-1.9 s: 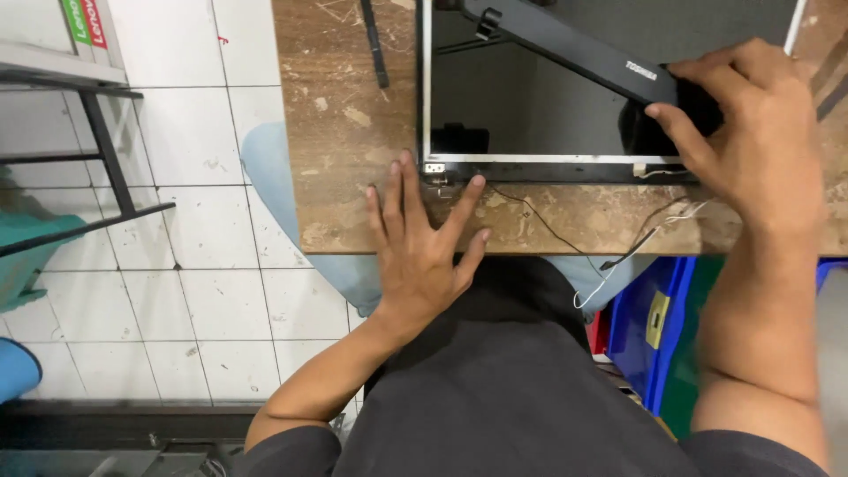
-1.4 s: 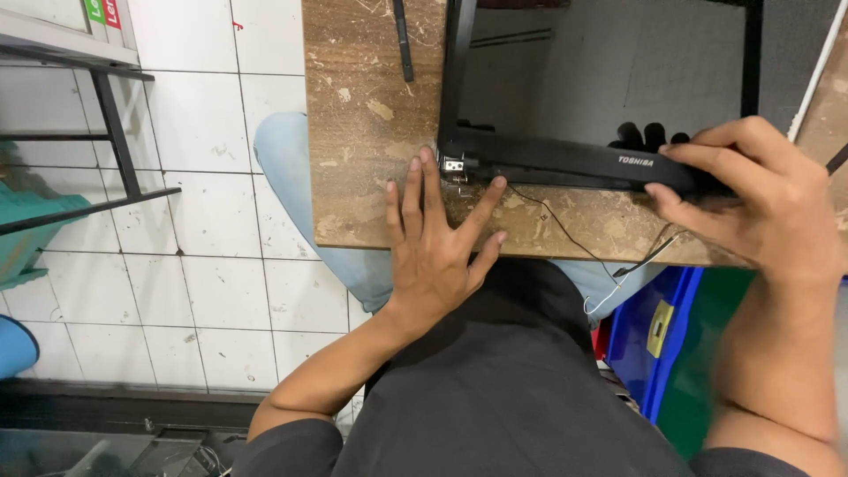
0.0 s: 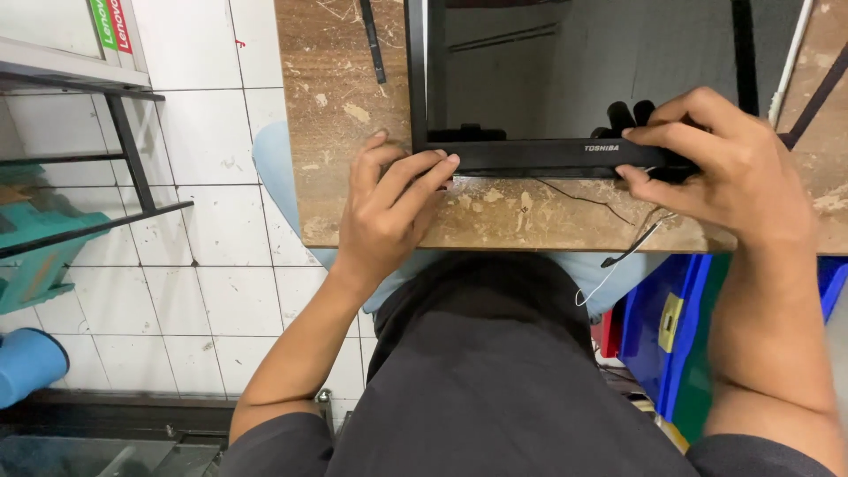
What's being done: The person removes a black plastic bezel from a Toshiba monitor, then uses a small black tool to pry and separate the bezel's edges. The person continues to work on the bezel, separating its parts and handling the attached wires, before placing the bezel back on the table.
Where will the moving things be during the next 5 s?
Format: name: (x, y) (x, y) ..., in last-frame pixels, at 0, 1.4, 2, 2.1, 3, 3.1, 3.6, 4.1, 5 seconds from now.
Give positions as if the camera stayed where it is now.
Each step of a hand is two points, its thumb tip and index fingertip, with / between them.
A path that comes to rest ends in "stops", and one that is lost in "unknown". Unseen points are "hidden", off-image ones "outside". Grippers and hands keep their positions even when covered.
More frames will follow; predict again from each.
thin black wire: (570, 195) (566, 188) (501, 233) (489, 243) (493, 239) (494, 237) (494, 237) (501, 236) (462, 238)
left hand: (442, 174)/(453, 159) (473, 176)/(487, 162) (454, 205)/(464, 199) (453, 202)/(461, 203) (458, 194)/(461, 201) (463, 196)/(462, 198) (462, 194)/(469, 198) (468, 188)/(464, 197) (445, 194)/(439, 219)

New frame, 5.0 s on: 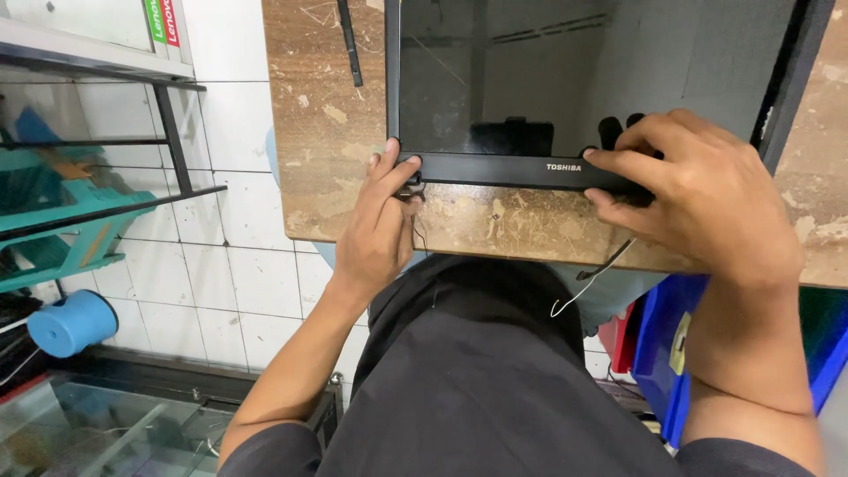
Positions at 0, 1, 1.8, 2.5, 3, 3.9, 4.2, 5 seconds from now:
thin black wire: (423, 242) (439, 252) (418, 253) (435, 246) (438, 243) (443, 246) (468, 212) (488, 226)
left hand: (408, 199)/(404, 223) (396, 202)/(408, 207) (389, 210)/(398, 206) (416, 225)/(429, 231) (436, 220)/(435, 223) (433, 219)/(436, 225) (409, 196)/(399, 208) (398, 186)/(413, 180)

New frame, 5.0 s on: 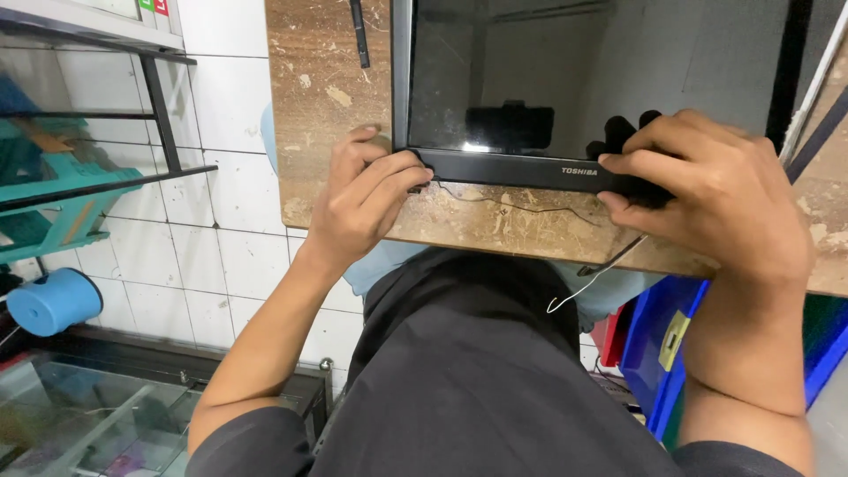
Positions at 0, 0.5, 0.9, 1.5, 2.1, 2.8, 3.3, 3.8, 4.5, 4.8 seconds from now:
black Toshiba plastic bezel: (570, 174) (568, 171) (579, 174) (579, 174) (579, 169) (582, 165) (588, 168) (598, 170) (674, 59) (766, 15)
laptop screen panel with lid: (599, 69) (599, 69) (599, 69) (599, 69) (599, 69) (599, 69) (615, 28) (653, 54) outside (770, 10)
left hand: (407, 177)/(423, 171) (410, 179)/(422, 166) (419, 180)/(427, 168) (654, 305)/(670, 276) (705, 198)/(728, 177) (727, 189)/(740, 170) (730, 192)/(756, 173) (804, 204)/(811, 199) outside outside
right hand: (608, 176)/(616, 163) (611, 188)/(624, 160) (825, 174)/(830, 151) (751, 214)/(768, 198) (774, 201)/(768, 192) (781, 194)/(764, 185) (784, 195)/(771, 187) (840, 220)/outside outside outside

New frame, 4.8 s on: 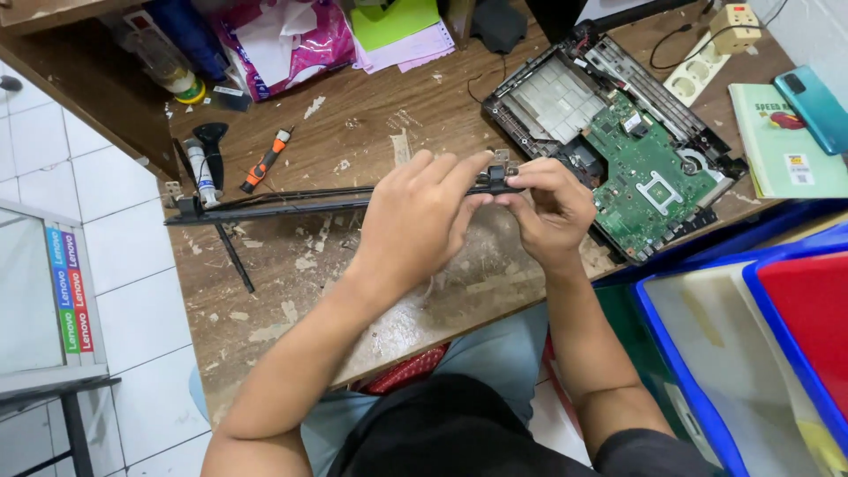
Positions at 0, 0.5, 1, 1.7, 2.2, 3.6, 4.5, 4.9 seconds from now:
black Toshiba plastic bezel: (351, 203) (348, 193) (341, 197) (321, 190) (300, 177) (404, 141) (381, 147) (376, 142)
laptop screen panel with lid: (351, 201) (348, 195) (341, 202) (326, 193) (331, 188) (370, 165) (375, 174) (382, 171)
left hand: (485, 194)/(484, 162) (491, 201)/(492, 172) (477, 217)/(483, 165) (446, 192)/(446, 179) (444, 209)/(428, 174) (401, 139)/(394, 134) (363, 157)/(347, 145) (368, 149)/(351, 141)
right hand: (497, 194)/(511, 181) (499, 203)/(516, 194) (497, 210)/(520, 185) (472, 191)/(475, 184) (469, 185)/(481, 170) (424, 156)/(436, 140) (423, 160)/(422, 139) (397, 150)/(407, 130)

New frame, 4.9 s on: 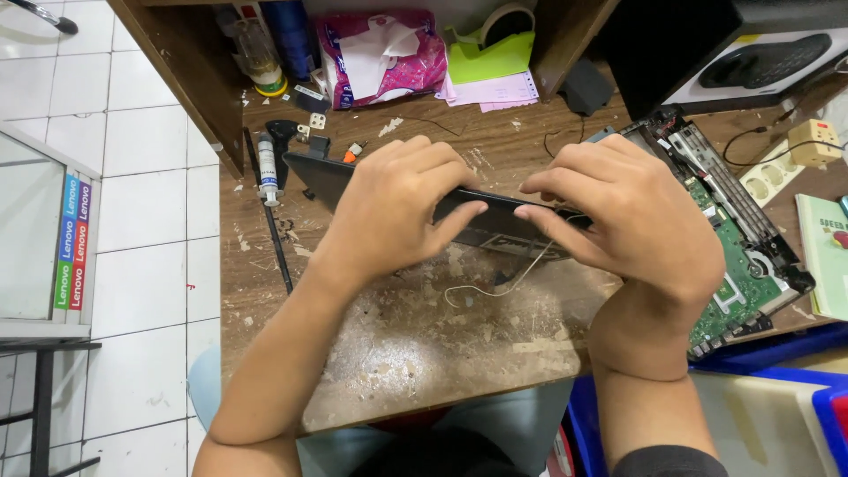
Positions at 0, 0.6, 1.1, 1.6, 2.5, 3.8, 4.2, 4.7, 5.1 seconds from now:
black Toshiba plastic bezel: (497, 199) (523, 206) (522, 206) (522, 206) (523, 200) (500, 194) (484, 192) stops
laptop screen panel with lid: (488, 225) (511, 231) (513, 233) (516, 232) (517, 226) (495, 226) (479, 224) stops
left hand: (486, 204)/(470, 191) (517, 209)/(499, 199) (518, 207)/(503, 200) (519, 206)/(505, 200) (517, 202)/(499, 190) (479, 199)/(470, 186) (466, 195)/(453, 190) stops
right hand: (518, 213)/(533, 194) (531, 218)/(539, 202) (531, 217)/(540, 201) (532, 216)/(542, 202) (538, 206)/(538, 191) (518, 212)/(528, 194) (492, 203)/(503, 188) (490, 204)/(507, 200) (492, 204)/(511, 201)

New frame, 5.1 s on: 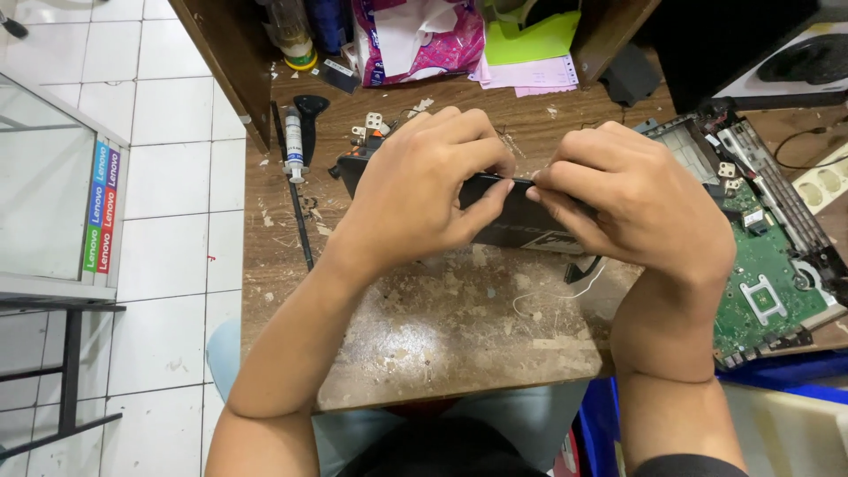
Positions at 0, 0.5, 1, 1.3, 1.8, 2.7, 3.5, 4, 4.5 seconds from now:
black Toshiba plastic bezel: (522, 182) (522, 182) (523, 182) (523, 182) (512, 178) (500, 173) (499, 175) (484, 175) (492, 230)
laptop screen panel with lid: (517, 219) (518, 218) (519, 218) (518, 218) (511, 212) (508, 213) (504, 215) (490, 210) (493, 241)
left hand: (510, 181)/(500, 177) (510, 182)/(502, 178) (509, 183)/(505, 179) (510, 181)/(506, 179) (488, 183)/(477, 171) (484, 175)/(478, 172) (482, 175)/(476, 176) (431, 186)/(427, 173) (444, 250)/(422, 228)
right hand: (532, 194)/(553, 192) (532, 192)/(555, 193) (532, 191)/(563, 196) (533, 189)/(565, 197) (529, 186)/(550, 178) (507, 180)/(524, 179) (507, 180)/(526, 179) (506, 188)/(529, 177) (527, 252)/(539, 216)

